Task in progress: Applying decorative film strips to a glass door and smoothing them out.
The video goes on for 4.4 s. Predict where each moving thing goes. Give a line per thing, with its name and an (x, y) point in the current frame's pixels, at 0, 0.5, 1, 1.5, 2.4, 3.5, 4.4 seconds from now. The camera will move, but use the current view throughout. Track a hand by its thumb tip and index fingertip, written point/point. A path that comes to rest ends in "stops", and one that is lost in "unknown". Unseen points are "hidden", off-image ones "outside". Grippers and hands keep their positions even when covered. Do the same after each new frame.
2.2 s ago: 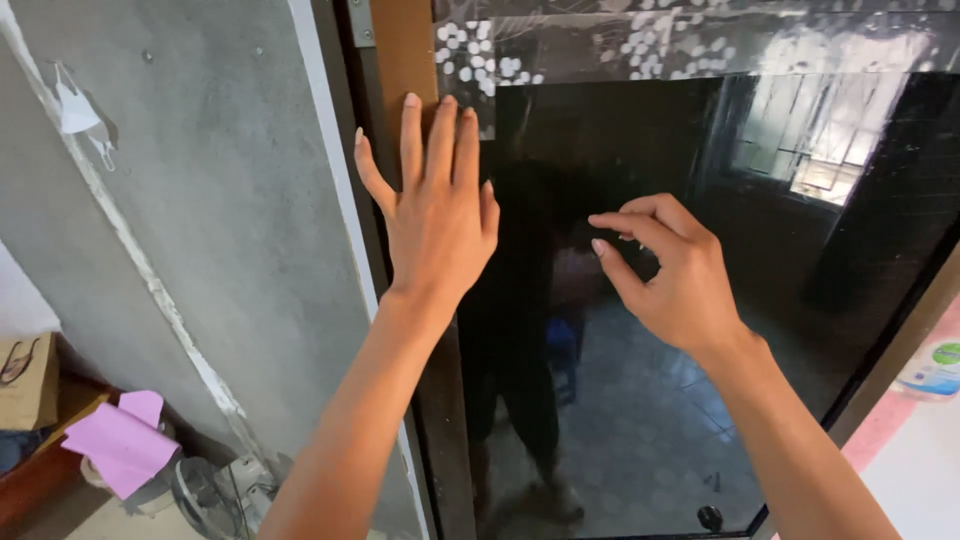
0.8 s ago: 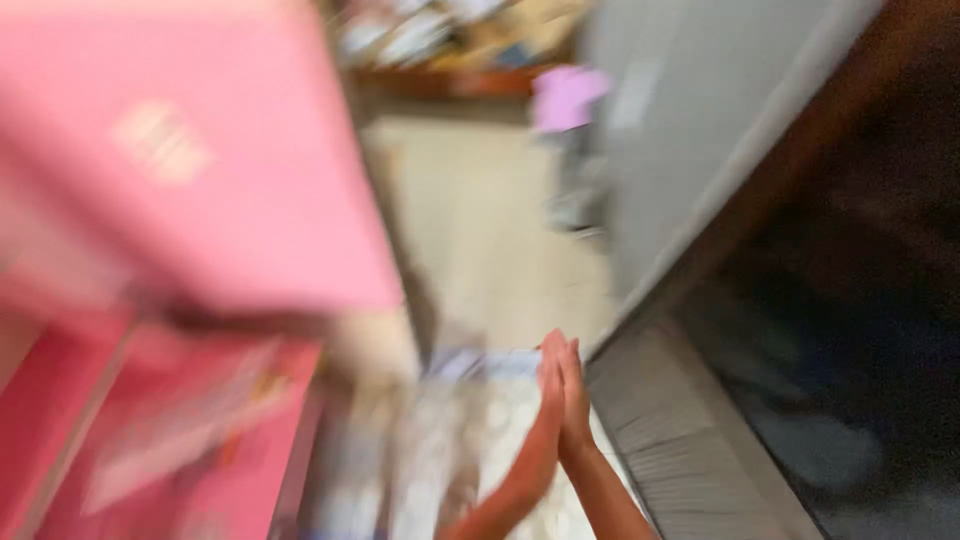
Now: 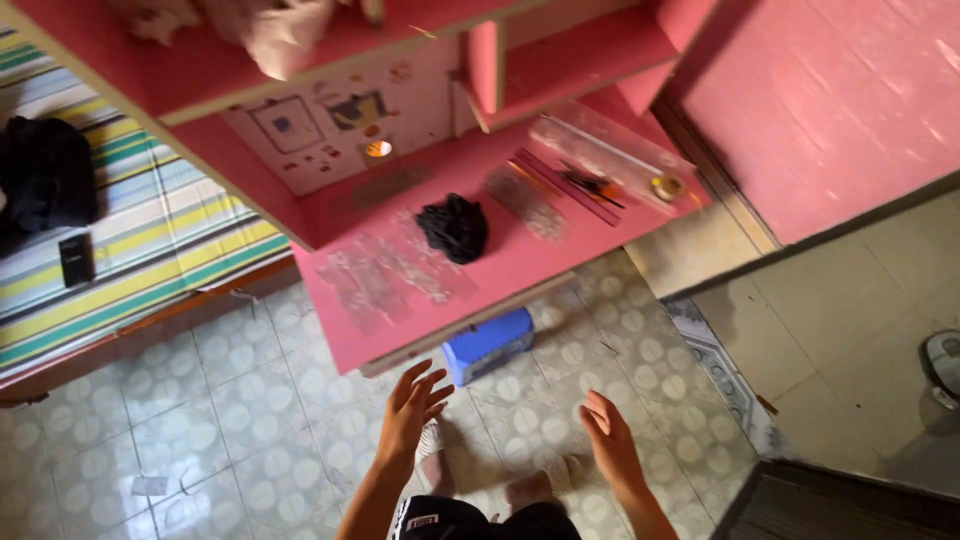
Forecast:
leaf-patterned film strip: (408, 267) (408, 267) (396, 264) (425, 287) outside hidden hidden
left hand: (428, 374)/(433, 357) (323, 361)/(318, 346) (318, 400)/(317, 388) (392, 300)/(383, 281) outside unknown
right hand: (582, 406)/(586, 387) (427, 321)/(433, 301) (421, 288)/(429, 285) (466, 283)/(457, 296) outside unknown

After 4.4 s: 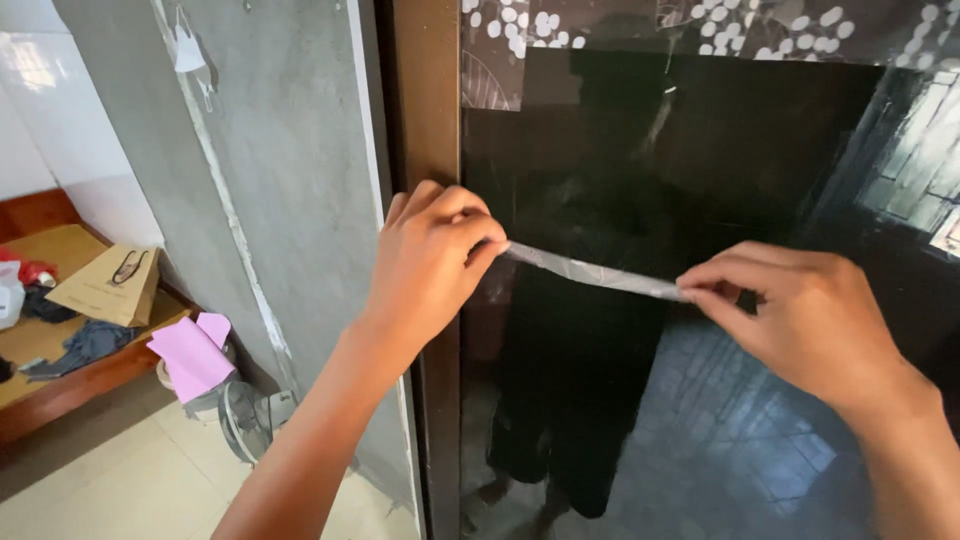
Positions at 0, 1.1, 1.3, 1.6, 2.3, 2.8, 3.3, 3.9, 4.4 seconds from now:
leaf-patterned film strip: (594, 274) (632, 122) (635, 106) (635, 94) (635, 89) (645, 87) stops
left hand: (495, 235)/(490, 247) (507, 68)/(506, 96) (508, 58)/(506, 81) (532, 130)/(542, 87) (587, 181)/(591, 93) (588, 180)/(593, 92) (587, 179)/(597, 90) (587, 179)/(597, 88) (607, 183)/(613, 92)
right hand: (690, 295)/(685, 284) (761, 122)/(776, 116) (768, 110)/(793, 84) (724, 150)/(729, 123) (625, 205)/(660, 105) (624, 206)/(664, 104) (625, 205)/(668, 103) (629, 203)/(674, 103) (624, 172)/(623, 102)

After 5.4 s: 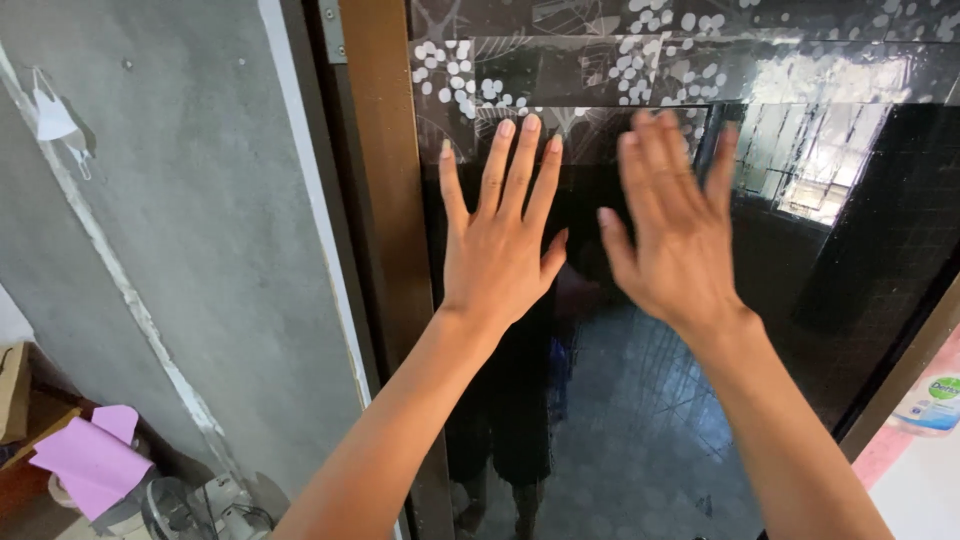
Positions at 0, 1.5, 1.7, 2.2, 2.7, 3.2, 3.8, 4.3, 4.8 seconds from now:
right hand: (601, 203)/(629, 129) (568, 200)/(565, 136) (569, 200)/(565, 138) (581, 189)/(569, 129) (592, 173)/(568, 106) (602, 196)/(577, 123) (628, 199)/(613, 124) (682, 216)/(678, 132) (745, 245)/(757, 167)

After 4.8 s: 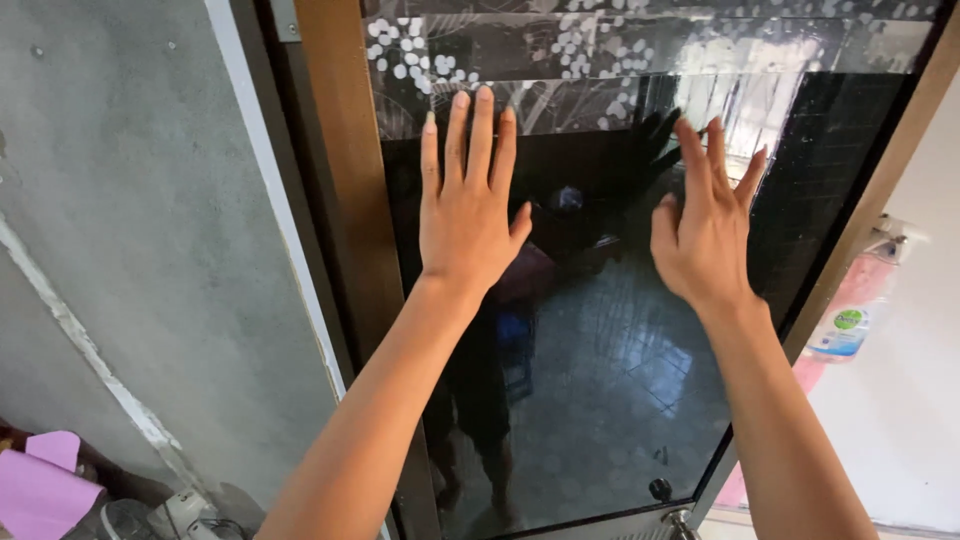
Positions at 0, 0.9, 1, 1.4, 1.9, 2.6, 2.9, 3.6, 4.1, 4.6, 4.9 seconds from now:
left hand: (530, 198)/(511, 111) (578, 456)/(570, 429) (588, 538)/(573, 514) outside unknown
right hand: (675, 199)/(680, 129) (655, 414)/(696, 440) (651, 476)/(692, 493) outside outside unknown

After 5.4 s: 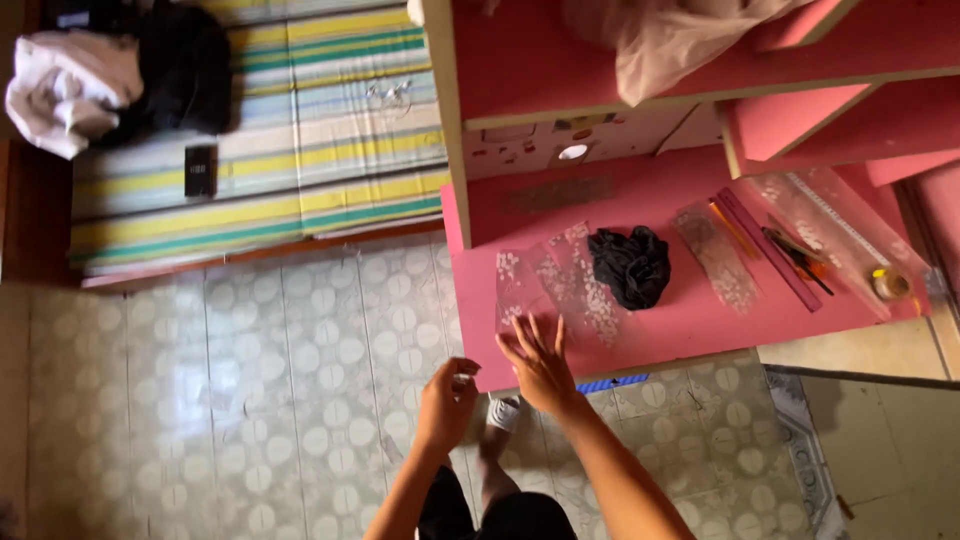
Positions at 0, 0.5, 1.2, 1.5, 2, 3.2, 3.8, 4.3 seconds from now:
short floral film strip: (511, 293) (522, 297) (548, 351) (722, 456) outside hidden hidden hidden
left hand: (468, 386)/(478, 370) (446, 380)/(456, 369) (537, 370)/(515, 313) (720, 465)/(696, 433) outside unknown
right hand: (519, 364)/(497, 335) (529, 379)/(495, 340) (573, 381)/(597, 372) outside/(809, 539) outside unknown

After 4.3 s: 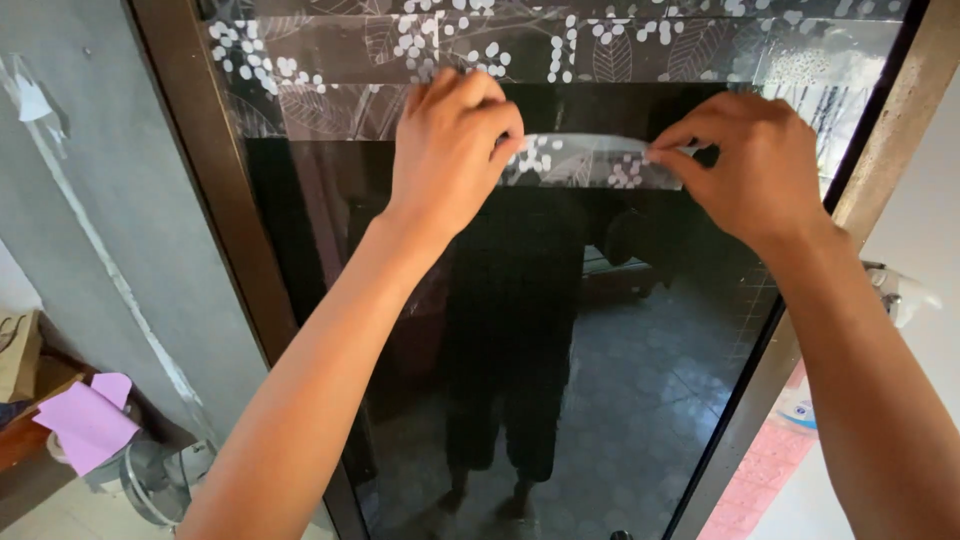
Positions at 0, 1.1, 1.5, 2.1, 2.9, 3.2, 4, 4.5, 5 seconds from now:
short floral film strip: (585, 162) (596, 111) stops
Dettol spray bottle: (847, 348) (847, 348) (847, 348) (847, 348) (847, 348) (847, 348) (847, 348) (942, 377) (827, 348)
left hand: (521, 133)/(506, 141) (511, 92)/(507, 79) (564, 185)/(558, 110) (567, 184)/(557, 107) (489, 151)/(499, 90) (484, 155)/(513, 102) (611, 198)/(609, 126) (612, 203)/(608, 128) (596, 208)/(609, 128)
right hand: (655, 148)/(657, 141) (689, 90)/(693, 74) (614, 178)/(620, 114) (613, 180)/(624, 113) (662, 181)/(679, 114) (657, 186)/(686, 107) (853, 350)/(905, 334) (934, 316)/outside (804, 262)/(814, 259)

